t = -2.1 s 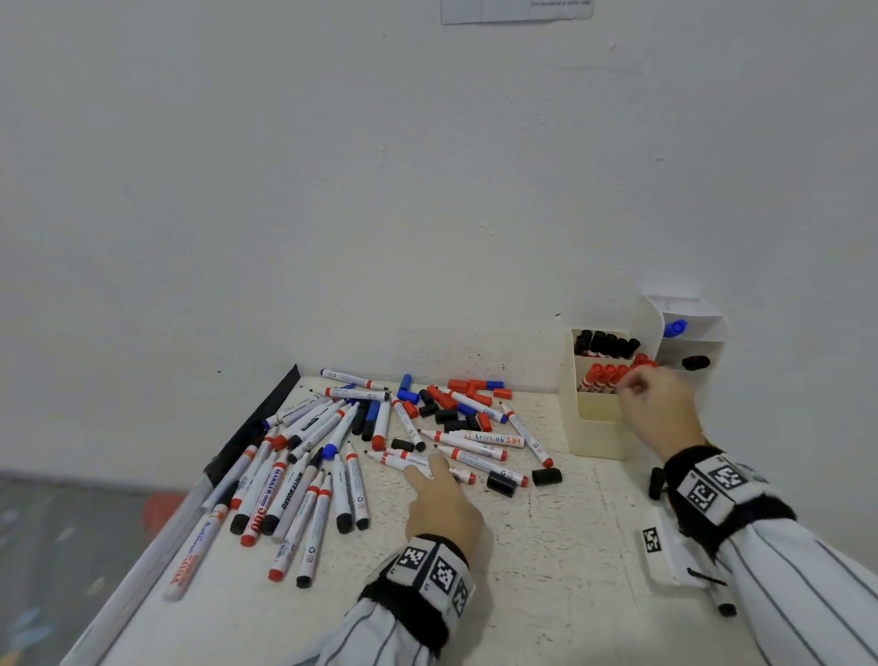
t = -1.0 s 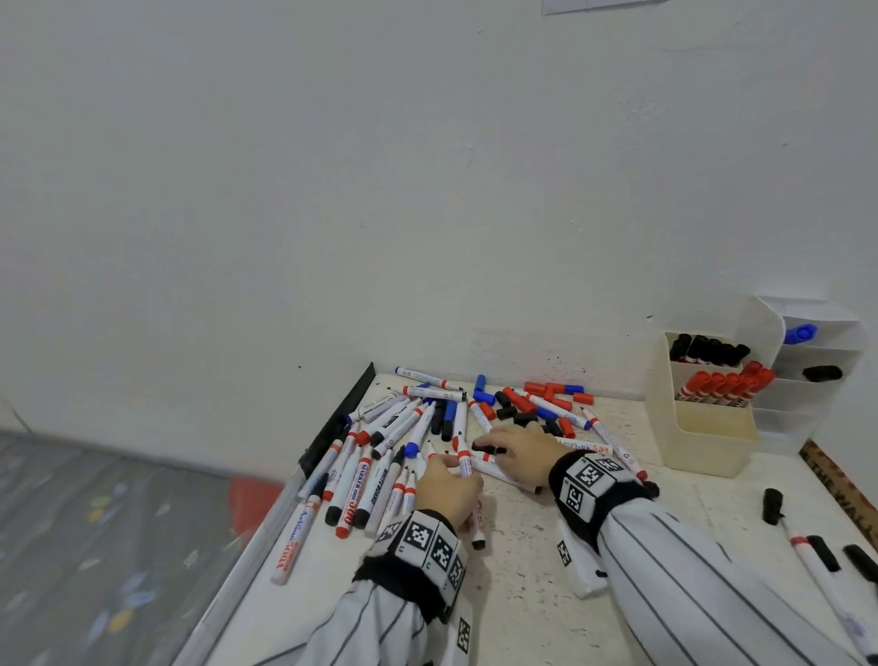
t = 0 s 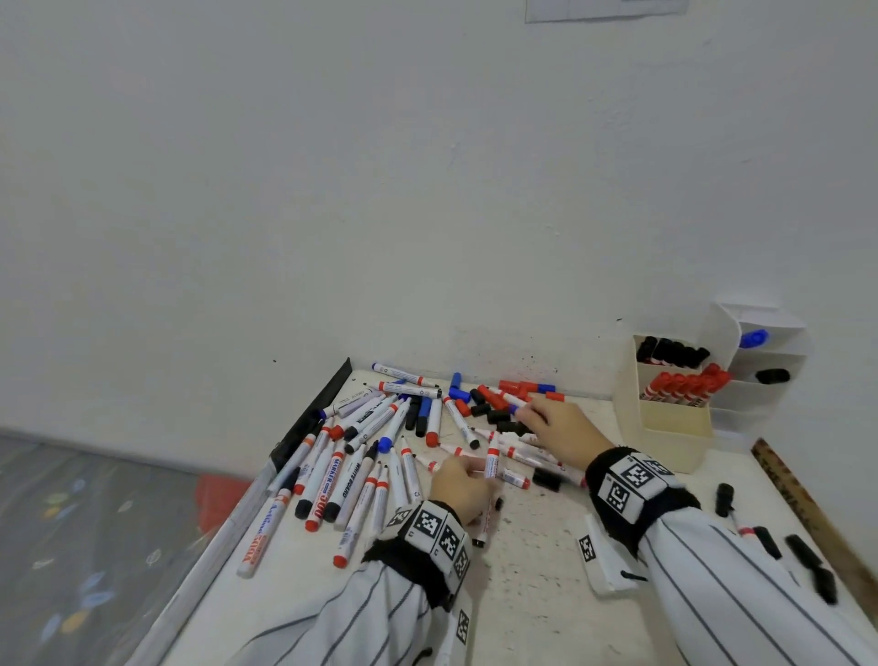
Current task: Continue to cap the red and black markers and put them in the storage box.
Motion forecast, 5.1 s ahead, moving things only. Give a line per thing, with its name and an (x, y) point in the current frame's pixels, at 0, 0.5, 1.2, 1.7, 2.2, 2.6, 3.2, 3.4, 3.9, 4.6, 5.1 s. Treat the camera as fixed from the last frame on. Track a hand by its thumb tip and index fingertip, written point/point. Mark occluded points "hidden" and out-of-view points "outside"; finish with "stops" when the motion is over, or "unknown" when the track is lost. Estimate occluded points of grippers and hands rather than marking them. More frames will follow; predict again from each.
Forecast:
white marker with red band and black tip: (491, 467) (535, 476) (549, 480) (553, 476) (600, 429) (670, 332) (653, 348) (647, 351) stops
small black cap: hidden hidden (570, 469) (562, 469) (633, 387) (712, 305) (664, 331) (652, 344) (644, 348) (651, 351) (651, 351)
white marker with red print and black tip: hidden (468, 482) (468, 482) (468, 482) (468, 482) (473, 466) (484, 427) (498, 414) (497, 413) (532, 428) (520, 427)
wide black cap: (609, 484) (609, 484) (609, 484) (609, 484) (609, 484) (609, 484) (609, 484) (609, 484) (609, 484) (609, 484) (590, 483)
left hand: (494, 476)/(491, 461) (529, 485)/(535, 469) (560, 476)/(561, 484) (553, 464)/(564, 495) (494, 468)/(485, 458) (493, 486)/(474, 481) (478, 453)/(471, 454) (491, 444)/(484, 435) (496, 441)/(496, 432) (512, 437)/(503, 432) (495, 440)/(485, 430)
right hand: (516, 408)/(517, 426) (575, 436)/(567, 438) (567, 433)/(591, 480) (550, 437)/(555, 467) (633, 370)/(627, 377) (709, 300)/(703, 294) (659, 329)/(658, 328) (659, 345)/(647, 344) (643, 356)/(648, 339) (599, 469)/(589, 456) (592, 510)/(581, 471)

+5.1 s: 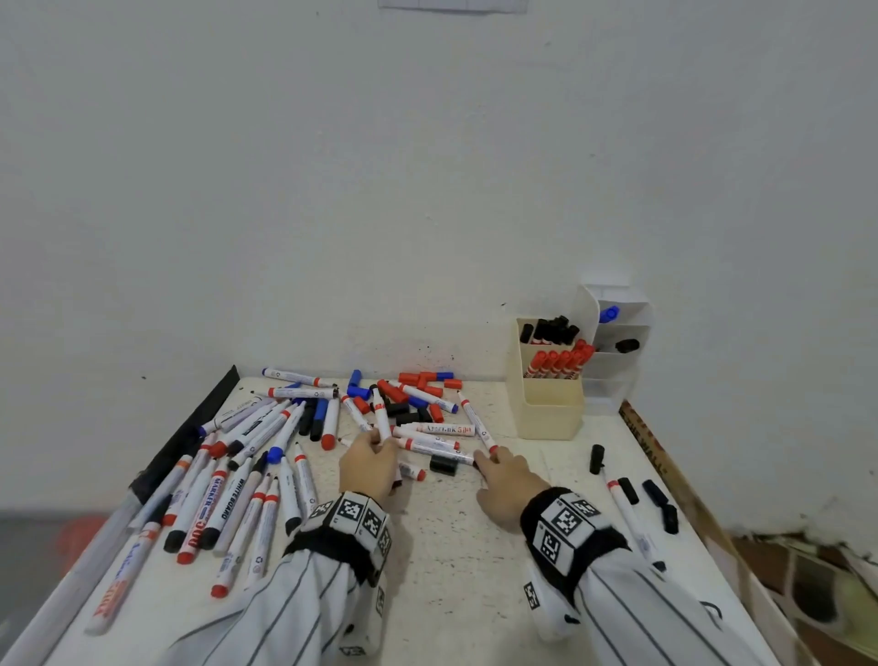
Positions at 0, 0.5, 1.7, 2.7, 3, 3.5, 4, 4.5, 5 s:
white marker with red print and black tip: (383, 422) (413, 434) (452, 449) (466, 463) (476, 464) (482, 465) (462, 462) (474, 419) (515, 309)
small black cap: hidden hidden (572, 452) (497, 441) (507, 446) (500, 443) (511, 433) (527, 382) (567, 285)
white marker with red tip: (409, 471) (409, 471) (409, 471) (409, 471) (409, 471) (409, 471) (373, 462) (349, 457) (328, 420)
left hand: (388, 434)/(380, 425) (412, 440)/(407, 438) (441, 454)/(439, 447) (451, 453)/(461, 447) (470, 463)/(470, 475) (467, 457)/(477, 486) (388, 449)/(385, 444) (395, 469)/(384, 464) (398, 442)/(397, 435)
right hand: (482, 488)/(473, 452) (630, 491)/(643, 472) (570, 457)/(564, 447) (502, 425)/(500, 441) (507, 415)/(525, 455) (500, 418)/(502, 449) (516, 412)/(514, 441) (531, 367)/(522, 380) (565, 279)/(563, 278)

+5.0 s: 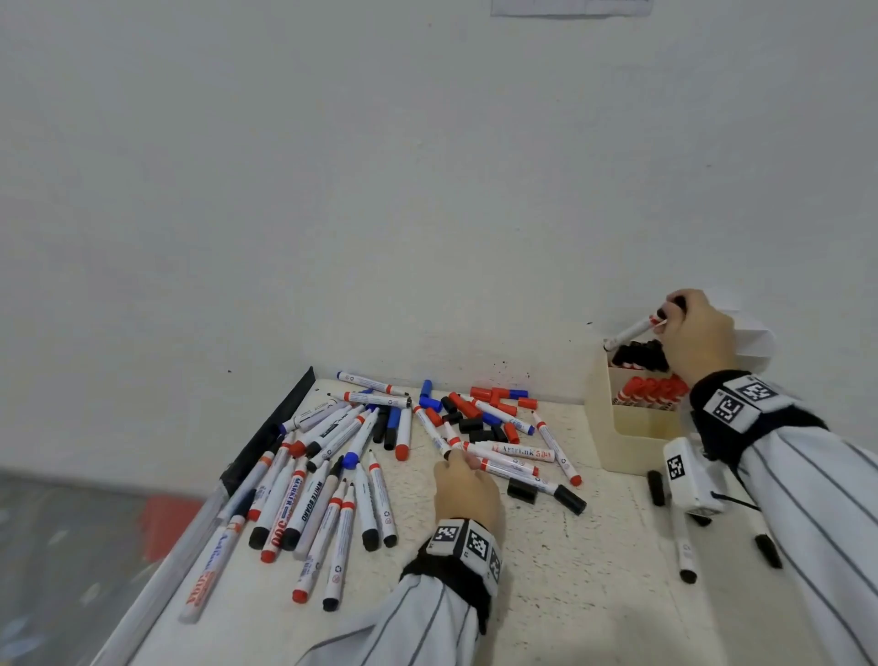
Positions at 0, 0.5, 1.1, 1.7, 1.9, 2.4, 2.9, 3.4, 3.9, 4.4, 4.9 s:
small black cap: (674, 306) (661, 293) hidden hidden hidden hidden hidden hidden hidden hidden hidden
white marker with red tip: (450, 439) (457, 441) (464, 435) (460, 445) (467, 446) (467, 446) (471, 445) (511, 453) (519, 460) (530, 470) (535, 465)
red cap: (510, 433) (510, 433) (510, 433) (510, 433) (510, 433) (519, 426) (528, 420) (548, 415) (542, 441) (545, 456) (541, 451)
left hand: (478, 461)/(476, 453) (476, 462)/(478, 459) (482, 464)/(484, 453) (474, 456)/(449, 431) (480, 454)/(455, 431) (479, 458)/(457, 433) (481, 458)/(462, 435) (500, 461)/(503, 446) (505, 464)/(516, 446) (530, 465)/(533, 460) (527, 457)/(542, 484)
right hand: (673, 299)/(669, 298) (668, 288)/(662, 286) (617, 346)/(617, 354) (542, 385)/(531, 382) (511, 425)/(505, 423) (511, 428)/(510, 428) (519, 421)/(525, 417) (546, 414)/(544, 400) (546, 441)/(538, 431) (546, 420)/(554, 465) (538, 420)/(546, 454)

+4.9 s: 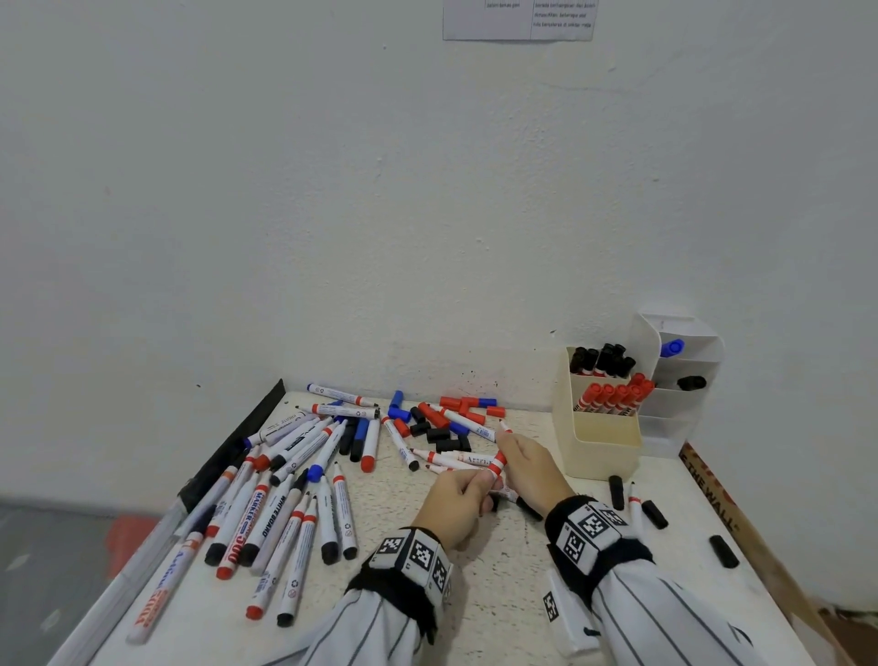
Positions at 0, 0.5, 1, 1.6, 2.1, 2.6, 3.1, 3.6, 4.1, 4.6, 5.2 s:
white marker with red tip: (491, 472) (488, 470) (459, 502) (495, 453) (604, 376) (594, 386) (584, 397) stops
red cap: (499, 459) (496, 456) (493, 456) (530, 427) (621, 355) (604, 369) (587, 382) stops
white marker with black lettering: (325, 519) (325, 519) hidden hidden (335, 468) (405, 481) (430, 467) (454, 492) (474, 485) (472, 490) (484, 489)
wide black cap: (486, 499) (486, 499) (486, 499) (486, 499) (486, 499) (486, 499) (486, 499) (500, 505) (514, 470) (507, 470) (517, 464)
left hand: (486, 465)/(501, 492) (489, 461)/(504, 485) (372, 472)/(372, 455) (342, 492)/(327, 489) (355, 472)/(338, 486) (411, 479)/(409, 483) (423, 473)/(429, 493) (447, 502)/(451, 488) (466, 491)/(474, 477) (463, 496)/(466, 472) (470, 494)/(479, 474)
right hand: (497, 428)/(504, 461) (497, 424)/(491, 453) (495, 424)/(492, 461) (537, 402)/(528, 428) (614, 352)/(613, 355) (579, 382)/(575, 366) (514, 475)/(497, 459) (495, 509)/(493, 498) (511, 486)/(501, 466) (517, 477)/(498, 459) (527, 467)/(505, 447)

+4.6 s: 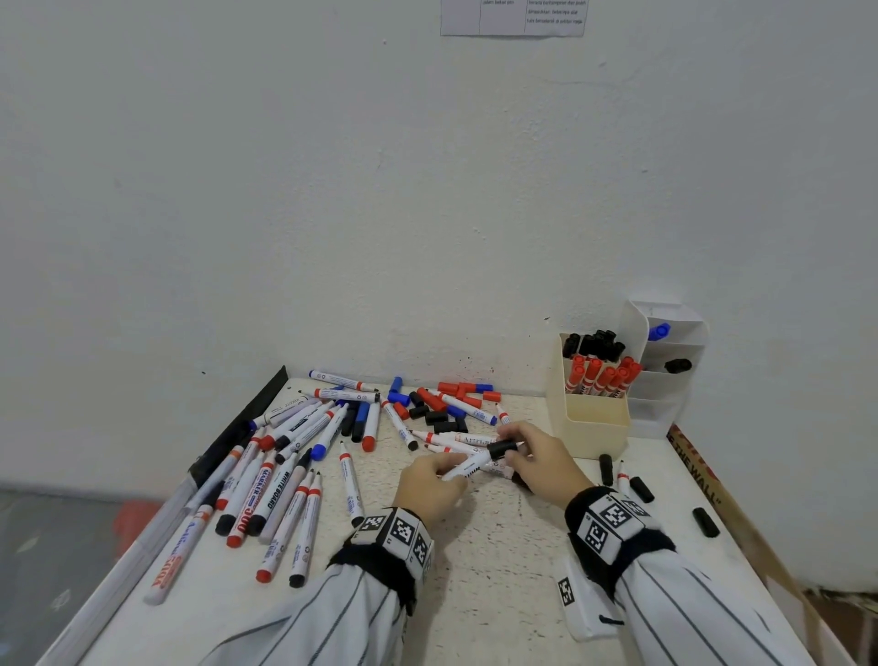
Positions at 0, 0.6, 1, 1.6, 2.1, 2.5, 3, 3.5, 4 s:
left hand: (460, 471)/(463, 449) (466, 469)/(475, 451) (470, 487)/(473, 461) (469, 461)/(465, 450) (473, 467)/(470, 452) (474, 466)/(471, 451) (478, 457)/(476, 450) (479, 463)/(483, 457) (481, 466)/(487, 472)
right hand: (511, 454)/(493, 437) (520, 445)/(500, 426) (516, 442)/(503, 431) (519, 440)/(504, 430) (518, 441)/(501, 437) (521, 441)/(502, 434) (507, 431)/(504, 445) (505, 429)/(511, 461) (501, 430)/(513, 464)

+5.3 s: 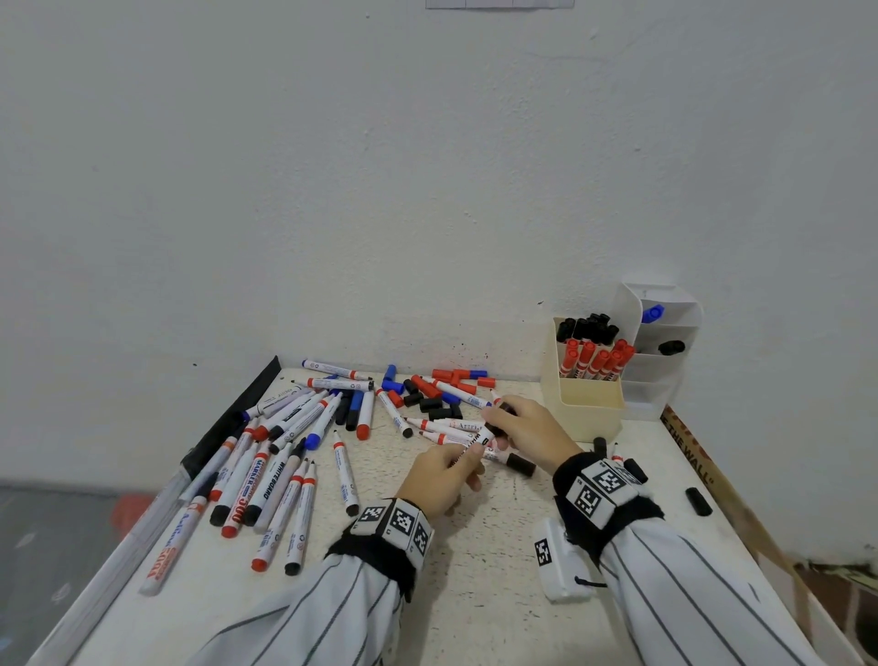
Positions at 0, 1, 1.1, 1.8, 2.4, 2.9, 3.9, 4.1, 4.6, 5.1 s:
white marker with black lettering: (483, 438) (471, 444) (469, 443) (475, 453) (468, 451) (473, 451) (474, 447) (470, 452) (471, 454) (487, 403)
wide black cap: (499, 419) (484, 428) (482, 426) (491, 440) (492, 438) (492, 436) (485, 434) (486, 438) (486, 440) (528, 387)
left hand: (481, 439)/(484, 470) (481, 440)/(467, 475) (480, 440)/(462, 474) (485, 445)/(477, 477) (484, 446)/(483, 422) (484, 445)/(476, 474) (483, 440)/(469, 476) (483, 445)/(467, 477) (485, 442)/(471, 477) (408, 436)/(388, 419)
right hand: (481, 403)/(489, 428) (477, 398)/(488, 426) (477, 399)/(489, 426) (487, 407)/(503, 443) (481, 407)/(503, 444) (491, 406)/(502, 439) (481, 405)/(491, 430) (482, 406)/(492, 432) (485, 412)/(499, 438) (518, 368)/(519, 389)

